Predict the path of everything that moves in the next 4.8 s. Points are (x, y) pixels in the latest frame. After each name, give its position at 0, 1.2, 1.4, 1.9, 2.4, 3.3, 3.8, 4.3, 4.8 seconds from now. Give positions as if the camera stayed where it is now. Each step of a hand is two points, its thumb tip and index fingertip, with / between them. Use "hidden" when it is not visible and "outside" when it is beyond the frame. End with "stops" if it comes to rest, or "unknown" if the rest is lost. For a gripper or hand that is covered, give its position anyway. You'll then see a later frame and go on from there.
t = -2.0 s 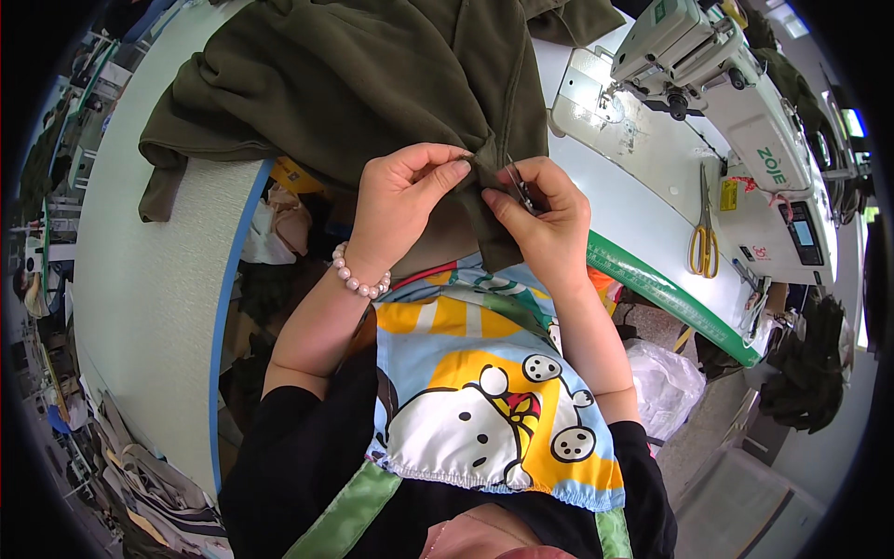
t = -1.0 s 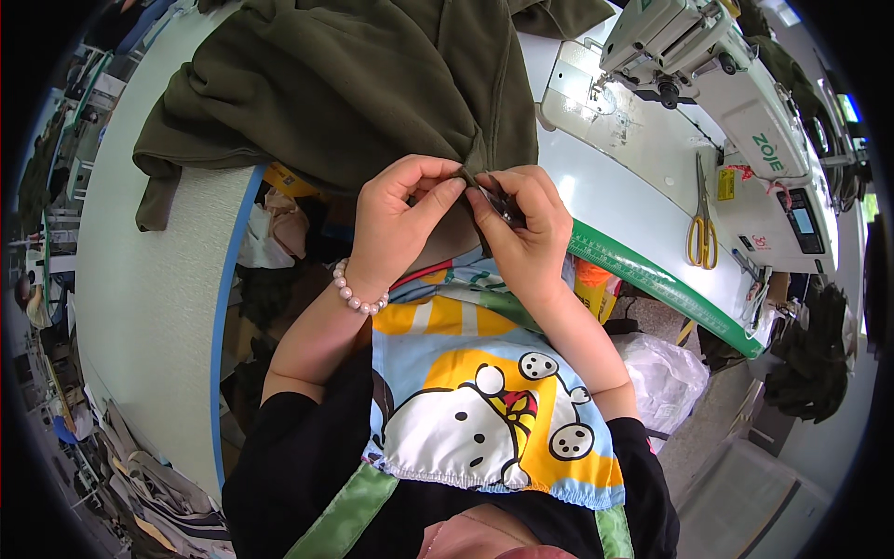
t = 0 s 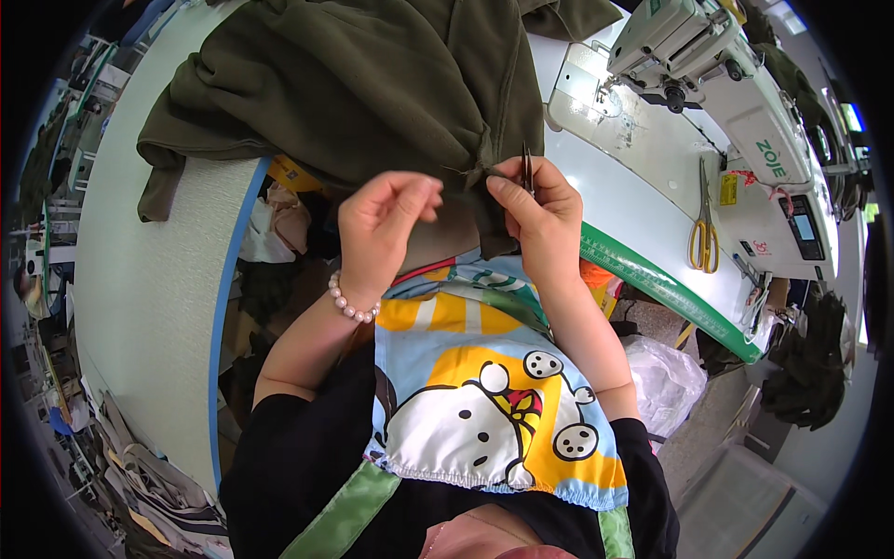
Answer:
olive green fleece garment: (380, 91) (376, 93) (376, 92) (377, 92) (380, 96) (378, 96) (375, 92) (380, 72) (398, 65)
small black thread snips: (528, 173) (524, 207) (513, 205) (512, 193) (504, 193) (511, 201) (518, 203) (560, 159) (544, 137)
left hand: (433, 188)/(442, 184) (452, 210)/(449, 206) (449, 211)/(447, 209) (446, 208)/(438, 196) (454, 206)/(441, 197) (437, 205)/(434, 196) (442, 209)/(438, 202) (387, 158)/(383, 152) (367, 121)/(368, 119)
right hand: (494, 183)/(499, 176) (495, 198)/(506, 167) (484, 201)/(484, 169) (476, 187)/(479, 177) (472, 187)/(473, 178) (477, 198)/(479, 184) (483, 195)/(488, 185) (522, 155)/(528, 149) (509, 144)/(511, 137)

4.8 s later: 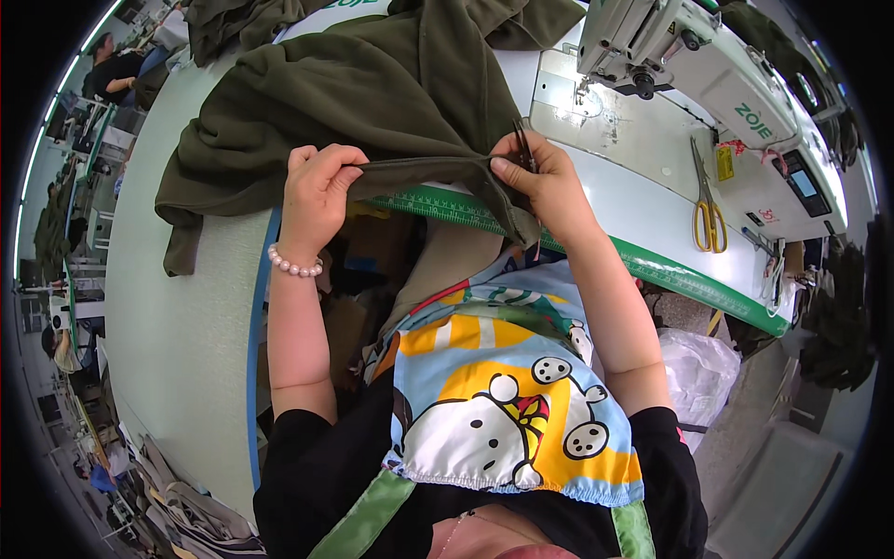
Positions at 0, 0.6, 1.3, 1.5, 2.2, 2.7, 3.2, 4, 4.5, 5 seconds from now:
olive green fleece garment: (377, 109) (370, 107) (366, 100) (363, 95) (362, 94) (365, 91) (362, 93) (370, 110) (378, 115) hidden
small black thread snips: (525, 150) (517, 158) (512, 134) (510, 147) (510, 148) (506, 149) (512, 149) (544, 177) (504, 215) (516, 188)
left hand: (359, 165)/(360, 164) (356, 164)/(356, 160) (426, 165)/(430, 148) (422, 147)/(427, 141) (432, 158)/(445, 156) (447, 157)/(448, 152) (439, 154)/(440, 159) (470, 180)/(471, 177) (481, 175)/(484, 172) unknown
right hand: (494, 163)/(495, 156) (489, 168)/(476, 159) (490, 156)/(480, 150) (485, 158)/(475, 152) (484, 158)/(473, 153) (479, 165)/(474, 154) (472, 184)/(471, 156) (489, 194)/(503, 175) (512, 223)/(496, 213) (532, 187)/(506, 186)

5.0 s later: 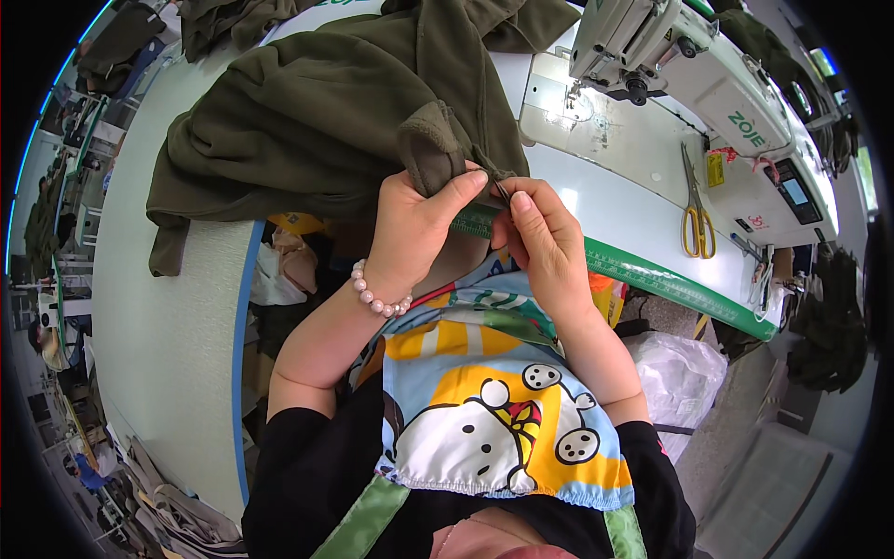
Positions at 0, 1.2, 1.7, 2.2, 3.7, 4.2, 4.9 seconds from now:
small black thread snips: (504, 196) (500, 189) (540, 225) (530, 228) (526, 210) (516, 240) (476, 225)
right hand: (521, 195)/(494, 193) (513, 183)/(494, 197) (507, 218)/(500, 210) (494, 236)/(492, 236) (503, 216)/(493, 230) (483, 247)/(492, 229) (462, 217)/(463, 202)

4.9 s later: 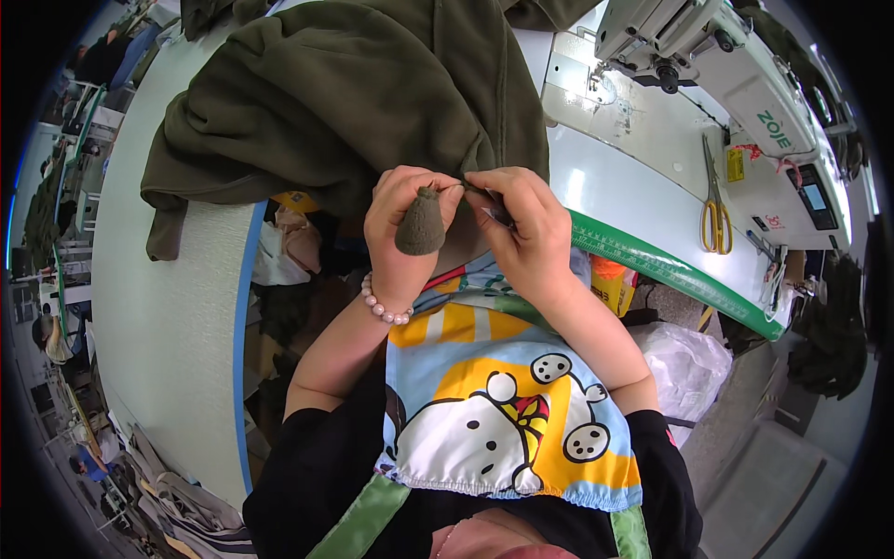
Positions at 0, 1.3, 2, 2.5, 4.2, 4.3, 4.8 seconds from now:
olive green fleece garment: (370, 101) (380, 107) (383, 110) stops
small black thread snips: (497, 210) (528, 194) (526, 188) (552, 206) (536, 201) (536, 202) (575, 214)
left hand: (457, 194)/(451, 189) (499, 177)/(504, 176) (507, 184)/(510, 182) (499, 189)/(498, 187) (509, 185)/(515, 174) (509, 186)/(515, 175) (506, 188)/(508, 179)
right hand: (482, 200)/(484, 185) (542, 197)/(514, 202) (540, 190)/(514, 201) (531, 186)/(539, 183) (554, 196)/(518, 197) (552, 194)/(518, 197) (556, 185)/(561, 178)

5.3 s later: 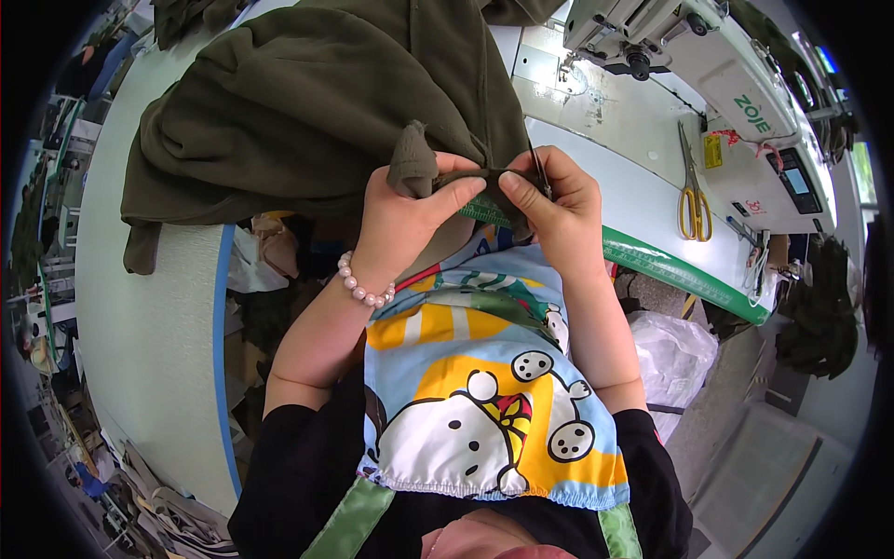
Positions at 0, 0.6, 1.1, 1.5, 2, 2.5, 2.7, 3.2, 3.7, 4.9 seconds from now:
small black thread snips: (541, 173) (500, 189) (503, 191) (503, 190) (530, 183) (534, 216) (502, 199) (505, 191) (496, 175) (529, 169)
left hand: (475, 184)/(473, 171) (480, 174)/(480, 163) (478, 172)/(482, 162) (479, 179)/(482, 166) (475, 172)/(472, 167) (472, 163)/(470, 163) (471, 165)/(472, 161) (471, 170)/(472, 165) (470, 179)/(470, 171) (453, 213)/(452, 204)
right hand: (508, 176)/(514, 175) (519, 188)/(490, 189) (524, 184)/(490, 186) (521, 178)/(490, 186) (519, 161)/(523, 159) (542, 186)/(548, 168) (514, 198)/(487, 196) (527, 183)/(490, 186) (517, 170)/(485, 189) (506, 180)/(499, 185)

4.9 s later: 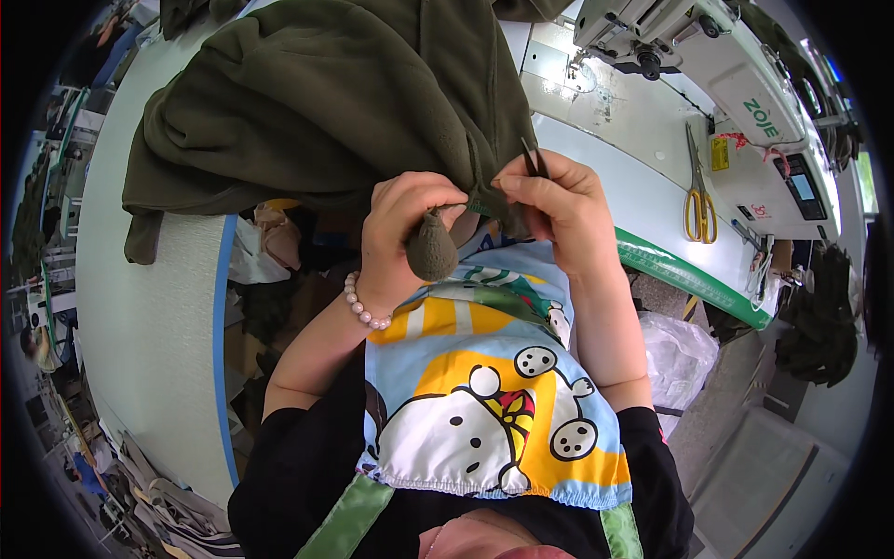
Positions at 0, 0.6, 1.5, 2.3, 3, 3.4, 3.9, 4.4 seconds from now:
olive green fleece garment: (352, 106) (352, 101) (344, 105) (350, 95) (339, 97) (331, 98) (316, 109) (312, 113)
small black thread snips: (535, 165) (479, 154) (513, 186) (552, 175) (529, 206) (511, 223) (518, 239) (516, 252)
left hand: (457, 207)/(456, 199) (447, 220)/(441, 197) (426, 193)/(426, 184) (433, 161)/(433, 156) (442, 207)/(430, 187) (433, 215)/(423, 202) (419, 224)/(379, 188) (427, 236)/(386, 206)
right hand: (511, 175)/(504, 181) (461, 193)/(451, 197) (490, 182)/(496, 171) (493, 189)/(504, 161) (468, 210)/(478, 202) (452, 226)/(464, 210) (443, 245)/(459, 215) (465, 245)/(466, 193)

